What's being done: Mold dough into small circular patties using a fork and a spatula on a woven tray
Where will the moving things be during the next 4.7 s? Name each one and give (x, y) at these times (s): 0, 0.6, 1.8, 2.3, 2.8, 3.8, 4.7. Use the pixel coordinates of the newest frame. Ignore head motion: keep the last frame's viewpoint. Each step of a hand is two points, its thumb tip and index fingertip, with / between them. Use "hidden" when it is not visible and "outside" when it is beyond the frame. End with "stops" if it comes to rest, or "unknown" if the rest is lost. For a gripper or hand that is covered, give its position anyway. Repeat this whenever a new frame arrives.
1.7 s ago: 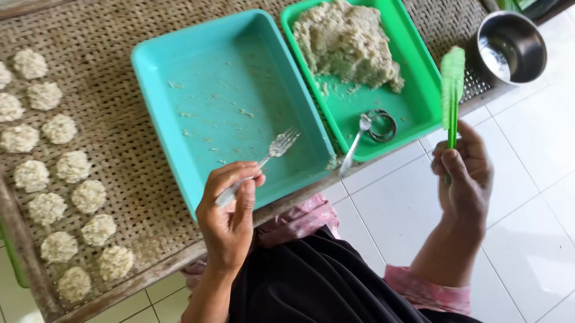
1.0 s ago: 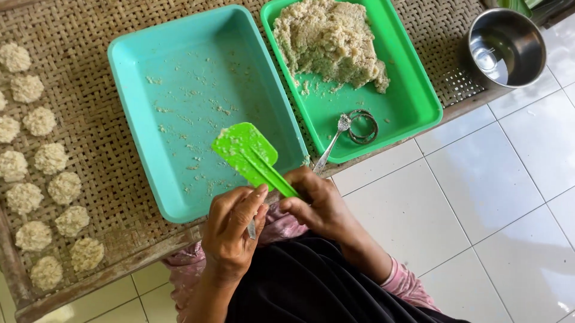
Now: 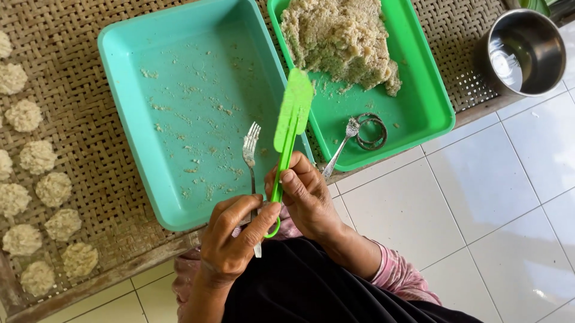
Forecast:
green plastic spatula: (287, 148) (176, 166) (75, 183) (80, 177) (98, 172) (54, 189) (65, 186)
shiny metal fork: (253, 187) (150, 194) (78, 206) (82, 200) (97, 194) (64, 204) (72, 203)
metal fork with patterned neck: (341, 146) (341, 146) (354, 112) (329, 107) (289, 99) stops
metal ring mold: (370, 134) (370, 134) (422, 111) (434, 87) (448, 60) (198, 189) (197, 192)
metal ring mold: (369, 129) (369, 129) (422, 108) (434, 83) (448, 54) (178, 187) (169, 162)
left hand: (273, 215)/(277, 207) (151, 220)/(143, 225) (90, 221)/(90, 221) (91, 220)/(93, 218) (112, 216)/(98, 219) (80, 223)/(77, 220) (85, 226)/(85, 220)
right hand: (285, 176)/(281, 174) (387, 122)/(383, 110) (438, 89)/(442, 93) unknown

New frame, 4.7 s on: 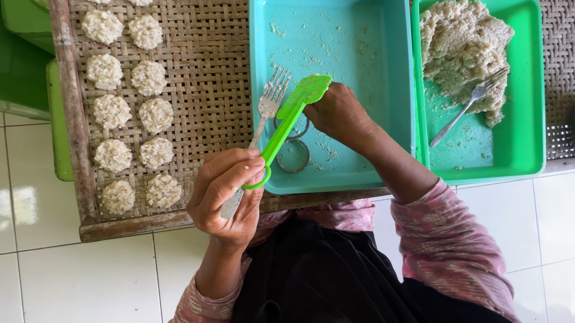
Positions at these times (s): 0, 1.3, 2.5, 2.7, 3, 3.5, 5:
green plastic spatula: (285, 128) (300, 126) (323, 130) (330, 140) (347, 143) (347, 143) (563, 163)
shiny metal fork: (254, 143) (271, 134) (297, 140) (311, 143) (343, 155) (341, 155) (316, 144)
metal fork with patterned neck: (468, 107) (468, 107) (392, 156) (366, 162) (376, 148) (368, 148) (349, 135)
left hand: (262, 169)/(261, 163) (275, 157)/(270, 154) (303, 160)/(306, 158) (320, 160)/(325, 160) (352, 183)/(364, 170) (349, 175)/(362, 168) (312, 171)/(305, 162)
right hand: (299, 103)/(309, 107) (312, 114)/(318, 108) (383, 172)/(395, 160) (362, 173)/(371, 163) (379, 159)/(372, 153) (363, 158)/(361, 141) (563, 182)/(563, 165)

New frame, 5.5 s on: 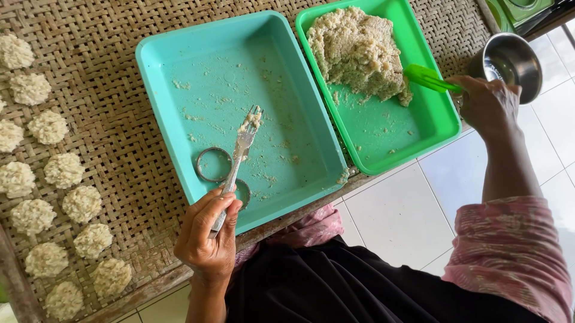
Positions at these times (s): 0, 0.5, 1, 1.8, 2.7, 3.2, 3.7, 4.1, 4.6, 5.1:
green plastic spatula: (449, 87) (455, 93) (432, 107) (244, 172) (240, 176) (237, 173) (320, 128) (406, 88) (395, 96) (387, 111)
shiny metal fork: (232, 177) (231, 177) (226, 179) (143, 227) (152, 225) (153, 222) (168, 212) (177, 214) (181, 212) (170, 216)
metal fork with patterned neck: (235, 168) (234, 166) (230, 168) (140, 216) (150, 215) (150, 213) (165, 205) (176, 205) (179, 203) (167, 207)
small lump of dough: (404, 96) (403, 97) (380, 102) (200, 168) (200, 171) (199, 169) (202, 165) stops
small lump of dough: hidden hidden hidden hidden hidden hidden hidden (383, 94) (376, 97) (345, 99)
left hand: (240, 202)/(227, 198) (240, 201)/(226, 197) (233, 201)/(220, 197) (138, 250)/(136, 245) (150, 245)/(144, 240) (151, 241)/(146, 238) (163, 238)/(148, 238) (170, 237)/(158, 236) (177, 233)/(165, 232) (165, 238)/(153, 239)
right hand: (466, 89)/(449, 79) (474, 94)/(453, 87) (448, 109)/(435, 100) (281, 168)/(266, 161) (274, 171)/(263, 167) (276, 169)/(263, 165) (344, 133)/(339, 122) (416, 88)/(410, 77) (402, 95)/(391, 85) (401, 111)/(384, 102)

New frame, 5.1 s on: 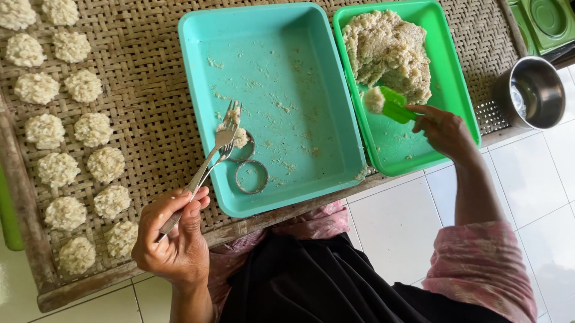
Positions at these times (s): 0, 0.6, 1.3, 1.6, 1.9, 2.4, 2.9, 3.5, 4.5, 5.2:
green plastic spatula: (415, 115) (308, 163) (301, 165) (292, 172) (293, 170) (292, 173) (293, 169) (321, 147) (406, 129) (406, 129)
shiny metal fork: (203, 179) (190, 191) (184, 226) (199, 240) (206, 235) (200, 237) (198, 241) (189, 239) (205, 189) (180, 184)
metal fork with patterned neck: (201, 170) (189, 176) (186, 212) (206, 215) (211, 209) (211, 210) (208, 213) (198, 208) (242, 167) (276, 123)
small lump of dough: (374, 100) (264, 172) (254, 167) (249, 175) (246, 172) (246, 175) (247, 174) (251, 181) stops
left hand: (196, 200)/(185, 198) (182, 208)/(179, 202) (167, 239)/(160, 229) (177, 234)/(180, 220) (182, 227)/(183, 217) (180, 228)/(176, 216) (179, 232)/(178, 216) (157, 234)/(158, 220) (229, 177)/(205, 144) (161, 191)/(163, 169)
right hand: (426, 119)/(411, 108) (324, 161)/(312, 159) (311, 162)/(300, 153) (308, 171)/(295, 160) (308, 171)/(295, 159) (309, 174)/(295, 163) (311, 169)/(298, 161) (342, 148)/(327, 138) (269, 154)/(260, 144) (280, 122)/(274, 125)

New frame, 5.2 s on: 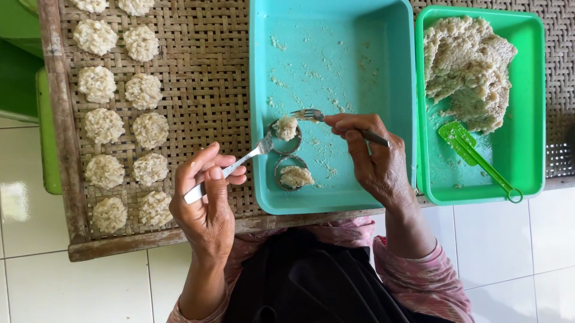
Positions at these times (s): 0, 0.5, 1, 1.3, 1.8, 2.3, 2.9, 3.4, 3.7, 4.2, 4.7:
shiny metal fork: (231, 167) (245, 164) (248, 165) (239, 160) (257, 153) (247, 155) (242, 158) (242, 154) (238, 162) stops
metal fork with patterned neck: (341, 126) (333, 145) (335, 138) (333, 138) (330, 139) (347, 131) (332, 130) (323, 132) (328, 139) (326, 146) (332, 144)
left hand: (212, 170)/(217, 148) (220, 169)/(239, 160) (225, 169)/(243, 163) (217, 166)/(237, 158) (236, 155)/(254, 150) (226, 157)/(244, 153) (221, 160)/(237, 157) (221, 157)/(236, 151) (213, 164)/(231, 160) (219, 164)/(236, 160) (219, 163)/(234, 160)
right hand: (347, 126)/(338, 127) (335, 144)/(326, 146) (337, 138)/(328, 140) (334, 139)/(326, 140) (330, 140)/(321, 141) (353, 127)/(343, 131) (336, 127)/(326, 131) (327, 132)/(319, 136) (335, 134)/(328, 139) (331, 141)/(324, 146) (337, 140)/(329, 144)

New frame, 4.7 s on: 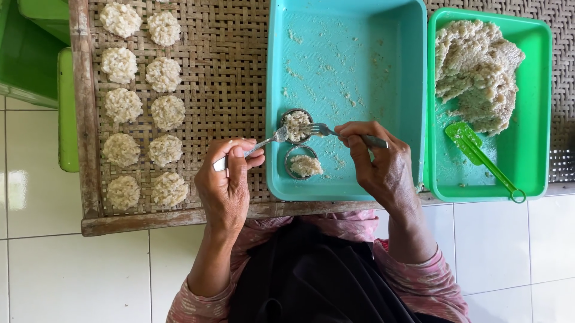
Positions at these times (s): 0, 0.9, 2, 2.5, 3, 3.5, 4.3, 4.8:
shiny metal fork: (254, 147) (261, 148) (260, 142) (251, 148) (241, 148) (261, 149) (255, 144) (260, 139)
metal fork with patterned neck: (347, 136) (346, 123) (348, 127) (341, 138) (331, 134) (349, 133) (349, 128) (335, 125)
left hand: (234, 148)/(249, 147) (242, 148)/(256, 148) (244, 141)/(257, 140) (230, 148)/(246, 147) (216, 151)/(236, 150) (244, 148)/(259, 148) (237, 145)/(252, 145) (243, 139)/(257, 138)
right hand: (351, 132)/(344, 136) (353, 120)/(345, 126) (353, 128)/(345, 132) (343, 135)/(337, 139) (337, 131)/(328, 135) (355, 129)/(348, 133) (350, 125)/(342, 130) (337, 123)/(329, 128)

